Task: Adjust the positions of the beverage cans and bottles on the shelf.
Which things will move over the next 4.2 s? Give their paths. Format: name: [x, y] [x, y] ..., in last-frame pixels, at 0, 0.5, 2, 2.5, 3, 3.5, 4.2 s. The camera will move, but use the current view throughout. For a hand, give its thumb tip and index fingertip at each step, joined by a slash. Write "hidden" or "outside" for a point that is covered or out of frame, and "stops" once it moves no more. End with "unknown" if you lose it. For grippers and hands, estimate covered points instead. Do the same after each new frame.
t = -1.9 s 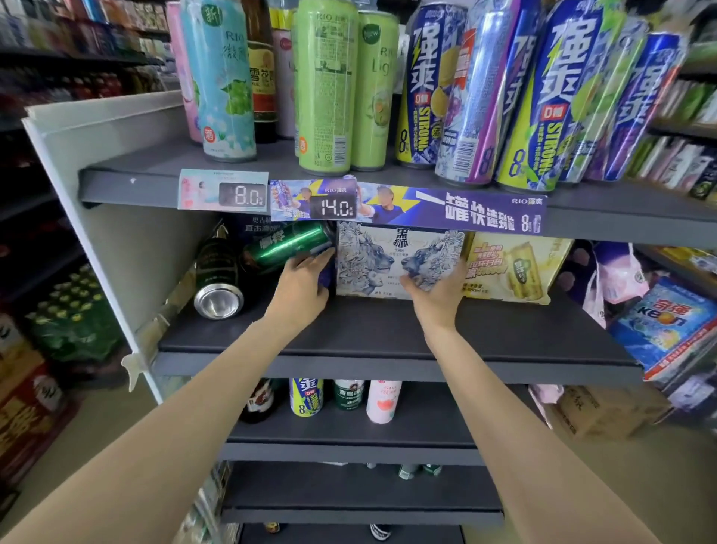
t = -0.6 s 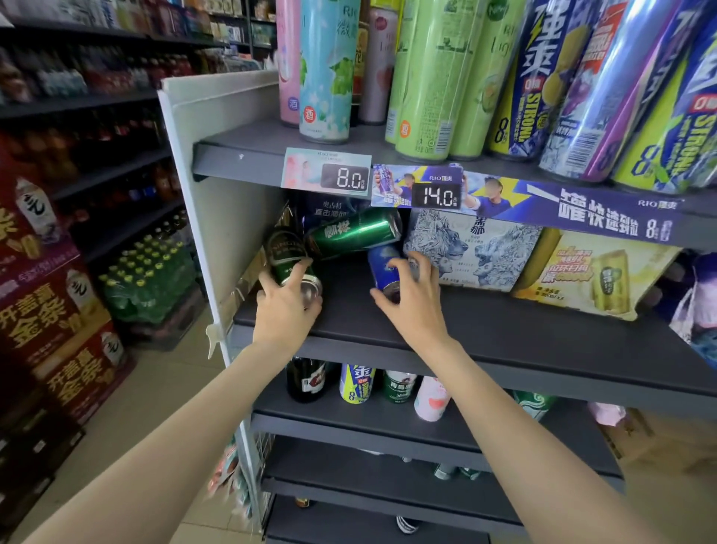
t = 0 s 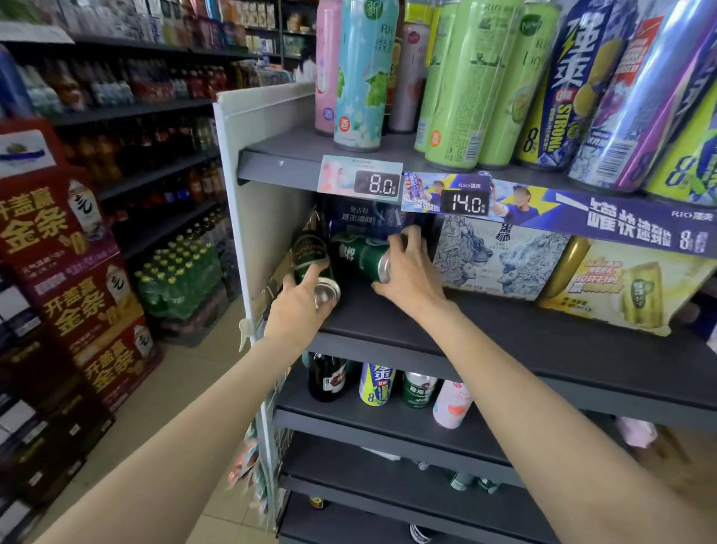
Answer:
tall green Snow beer can: [362, 256] [450, 301] [532, 417] [515, 405] stops
green and red beer can: [315, 267] [319, 265] [374, 276] [374, 276] [374, 276] [373, 294] [599, 485]
left hand: [332, 295]/[323, 260] [334, 299]/[332, 252] [411, 464]/[417, 424] [397, 452]/[400, 420] [325, 352]/[332, 329] [316, 347]/[333, 328] [433, 447]/[443, 417]
right hand: [374, 281]/[391, 238] [482, 306]/[491, 306] [497, 448]/[534, 424] [500, 458]/[524, 437] [386, 318]/[410, 281] [386, 336]/[409, 287] [565, 513]/[605, 468]

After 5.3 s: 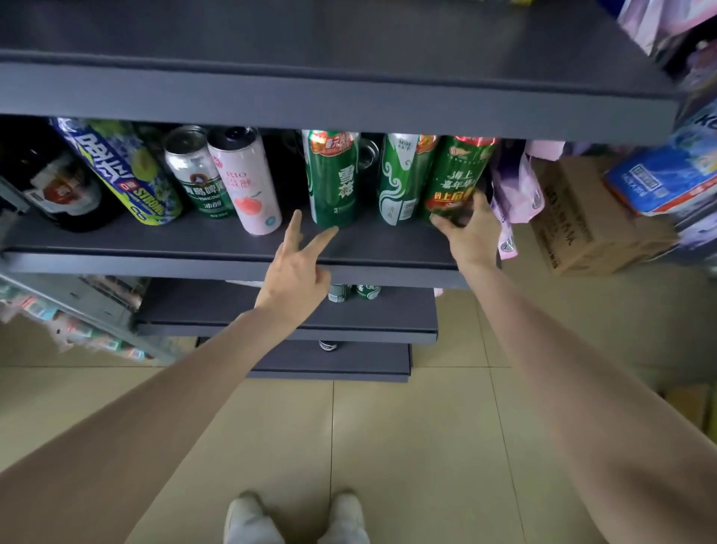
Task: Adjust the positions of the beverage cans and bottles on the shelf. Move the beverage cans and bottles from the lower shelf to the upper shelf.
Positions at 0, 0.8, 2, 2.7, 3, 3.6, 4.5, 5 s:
green and red beer can: [458, 176] [456, 154] hidden hidden hidden hidden hidden hidden
left hand: [314, 265]/[333, 222] [317, 262]/[332, 212] outside outside outside unknown
right hand: [429, 217]/[459, 197] [376, 212]/[420, 193] [57, 76]/[89, 3] outside unknown

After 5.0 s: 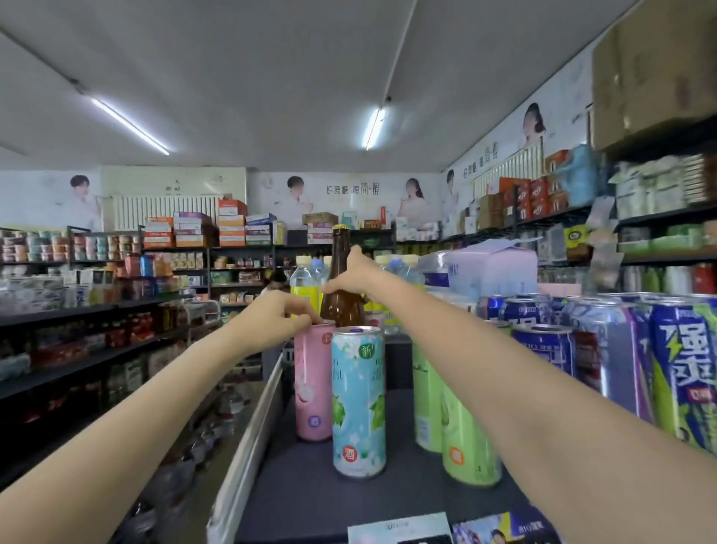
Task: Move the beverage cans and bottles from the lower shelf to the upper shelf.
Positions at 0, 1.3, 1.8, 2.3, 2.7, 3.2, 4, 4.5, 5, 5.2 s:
brown beer bottle with yellow label: [342, 297] hidden outside outside outside outside outside stops
left hand: [307, 316]/[322, 326] outside outside outside outside outside outside outside outside outside

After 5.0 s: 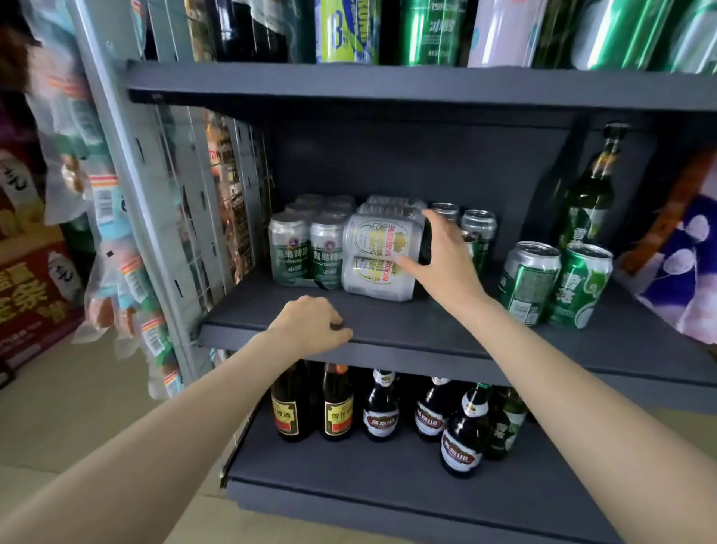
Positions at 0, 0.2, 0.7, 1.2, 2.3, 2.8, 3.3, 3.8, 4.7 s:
shrink-wrapped pack of white beer cans: [382, 251] [379, 253] [382, 253] [387, 272] [377, 271] [381, 254] [367, 258] stops
small green Snow beer can: [580, 285] [580, 285] [580, 285] [580, 285] [580, 285] [580, 285] [564, 281] [535, 263] [524, 263]
small green beer can with barcode: [528, 283] [528, 283] [528, 283] [528, 283] [528, 283] [528, 283] [518, 285] [513, 284] [500, 271]
left hand: [350, 325]/[340, 315] [334, 299]/[332, 276] [366, 268]/[346, 215] [377, 281]/[345, 231] [363, 315]/[339, 256] [363, 300]/[361, 245] [530, 285]/[522, 232] [532, 276]/[520, 237] [538, 303]/[545, 230]
right hand: [396, 255]/[423, 207] [378, 266]/[397, 212] [398, 263]/[419, 214] [424, 258]/[416, 193] [400, 298]/[400, 232] [415, 271]/[416, 215] [545, 312]/[566, 244] [541, 288]/[545, 235] [559, 263]/[600, 230]

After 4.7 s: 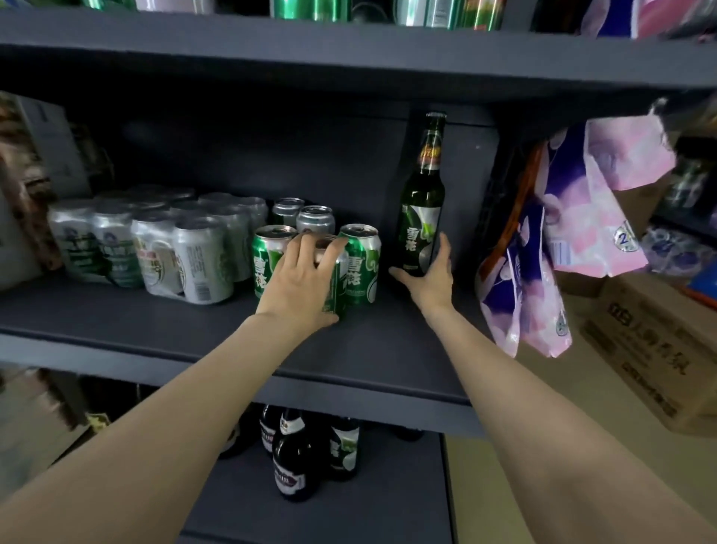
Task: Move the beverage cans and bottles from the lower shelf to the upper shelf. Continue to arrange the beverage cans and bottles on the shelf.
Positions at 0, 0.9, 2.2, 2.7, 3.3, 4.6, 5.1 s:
green glass beer bottle: [420, 207] [442, 246] [370, 489] [390, 441] [383, 449] stops
left hand: [341, 310]/[340, 227] [324, 301]/[336, 219] [294, 440]/[253, 357] [277, 436]/[255, 363] [224, 439]/[245, 363] outside outside
right hand: [390, 267]/[440, 233] [405, 277]/[451, 243] [341, 525]/[377, 483] [363, 452]/[407, 435] [331, 526]/[364, 461] outside outside

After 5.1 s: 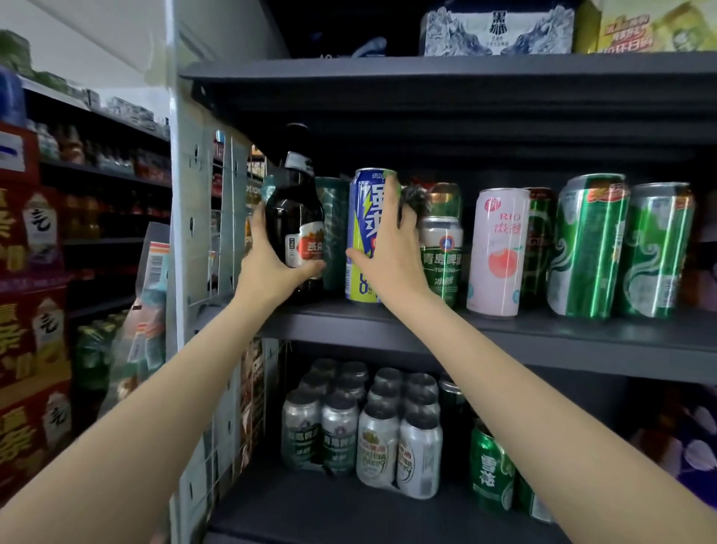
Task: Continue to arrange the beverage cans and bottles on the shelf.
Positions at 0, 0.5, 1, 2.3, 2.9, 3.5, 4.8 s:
dark Yanjing beer bottle with blue cap: [295, 222] [247, 238] outside outside outside outside hidden
left hand: [324, 261]/[267, 196] [304, 309]/[218, 202] outside/[403, 501] outside outside/[434, 540] [462, 445]/[485, 416] [517, 258]/[476, 217]
right hand: [349, 246]/[392, 172] [351, 254]/[364, 208] [415, 539]/[432, 495] outside outside/[535, 487] [587, 479]/[583, 428] [575, 275]/[611, 243]

